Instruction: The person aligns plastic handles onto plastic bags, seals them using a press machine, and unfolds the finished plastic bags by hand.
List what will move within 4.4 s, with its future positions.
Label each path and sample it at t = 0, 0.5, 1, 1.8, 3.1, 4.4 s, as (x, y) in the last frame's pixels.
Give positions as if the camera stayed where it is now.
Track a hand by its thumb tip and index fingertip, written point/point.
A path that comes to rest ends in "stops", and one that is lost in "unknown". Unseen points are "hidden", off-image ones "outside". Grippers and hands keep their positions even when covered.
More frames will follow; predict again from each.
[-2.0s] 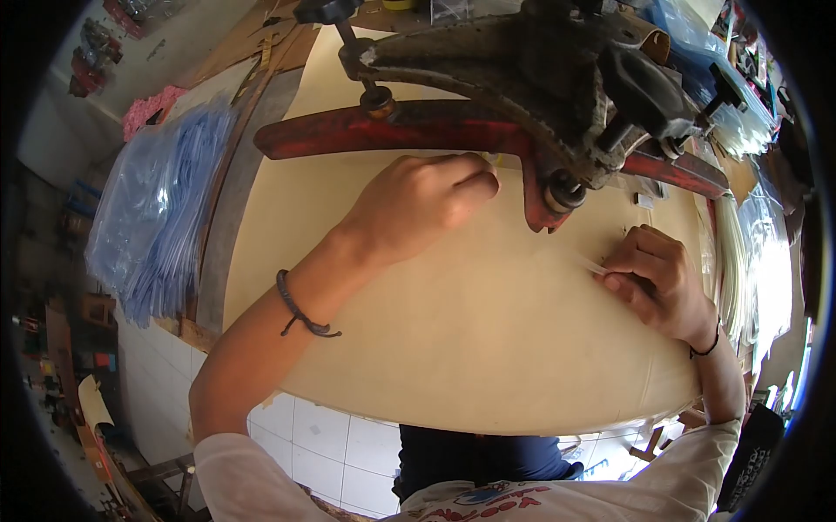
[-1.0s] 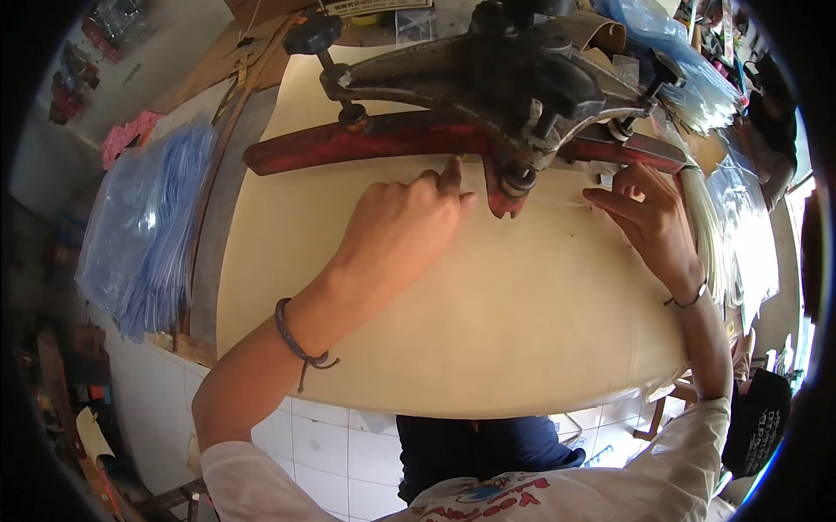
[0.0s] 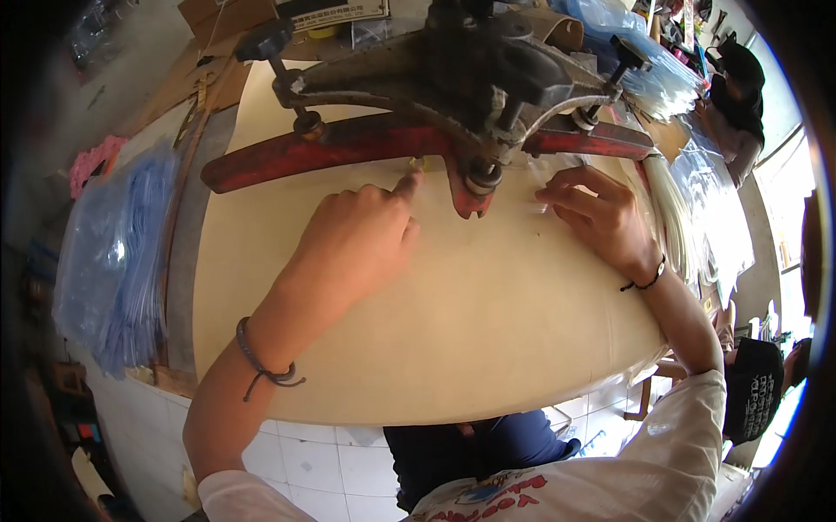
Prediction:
left hand: (392, 222)/(407, 174) (393, 223)/(408, 173) (393, 222)/(408, 172) (394, 222)/(406, 174) (406, 257)/(374, 255) (411, 266)/(363, 265)
right hand: (557, 205)/(543, 196) (555, 203)/(543, 190) (556, 203)/(542, 189) (560, 198)/(547, 188) (565, 246)/(559, 249) (569, 229)/(560, 230)

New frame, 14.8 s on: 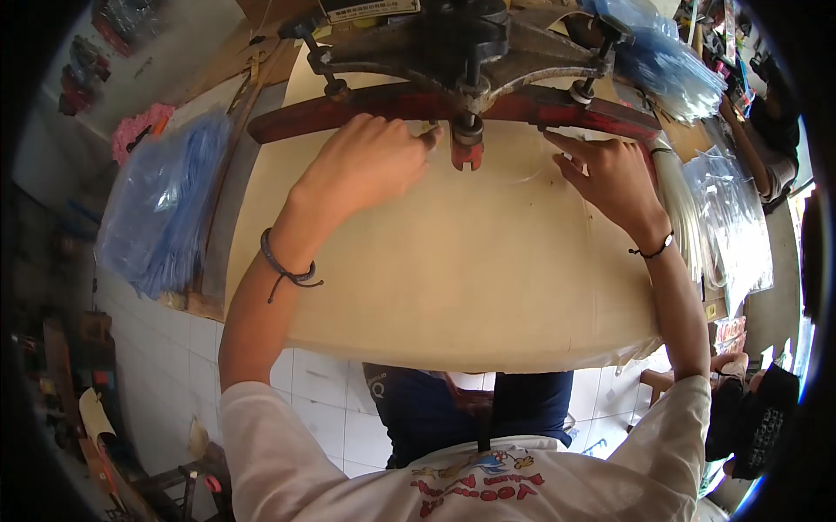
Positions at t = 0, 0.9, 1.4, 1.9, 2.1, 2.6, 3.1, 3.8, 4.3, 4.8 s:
clear plastic bag: (494, 132) (495, 133) (496, 133) (497, 130) (498, 130) (413, 141) (350, 195) (349, 321) outside outside
clear plastic handle strip: (520, 180) (516, 176) (508, 181) (499, 177) (509, 163) (481, 180) (442, 204) (547, 328) outside outside
left hand: (417, 162)/(423, 137) (406, 165)/(424, 135) (400, 172)/(412, 122) (395, 164)/(432, 123) (394, 149)/(428, 113) (357, 154)/(363, 123) (372, 275)/(346, 279) (420, 404)/(445, 364) outside outside
right hand: (564, 161)/(550, 136) (552, 156)/(545, 144) (550, 156)/(544, 144) (551, 157)/(547, 145) (550, 152)/(547, 142) (493, 165)/(480, 153) (488, 195)/(479, 181) (538, 273)/(532, 232) (559, 394)/(580, 384) (626, 444)/(648, 471)

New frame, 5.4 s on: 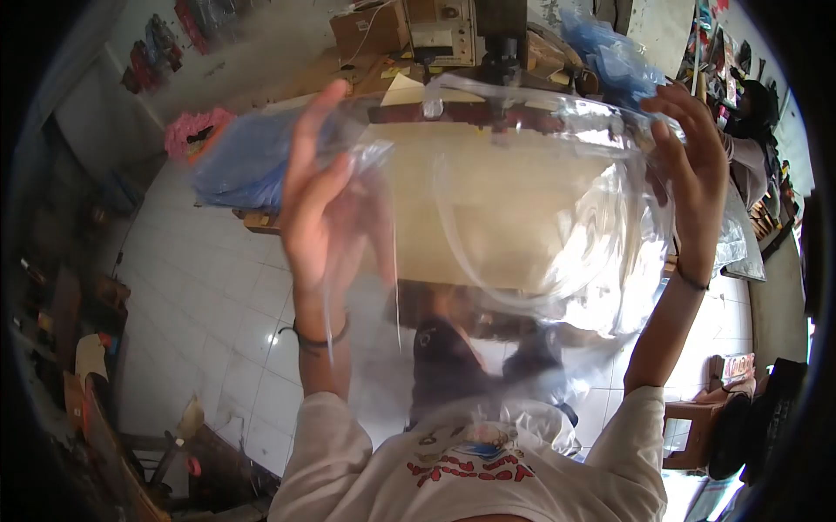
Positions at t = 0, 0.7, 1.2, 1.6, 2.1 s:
clear plastic bag: (496, 228) (515, 257) (511, 247) (516, 255) (514, 256)
clear plastic handle strip: (490, 290) (529, 169) (528, 154) stops
left hand: (349, 167)/(350, 109) (455, 204)/(453, 185) (449, 195)/(448, 185) (456, 198)/(450, 205) (453, 201)/(447, 206)
right hand: (646, 128)/(653, 93) (576, 208)/(576, 190) (575, 208)/(579, 196) (575, 211)/(578, 203) (576, 213)/(579, 203)

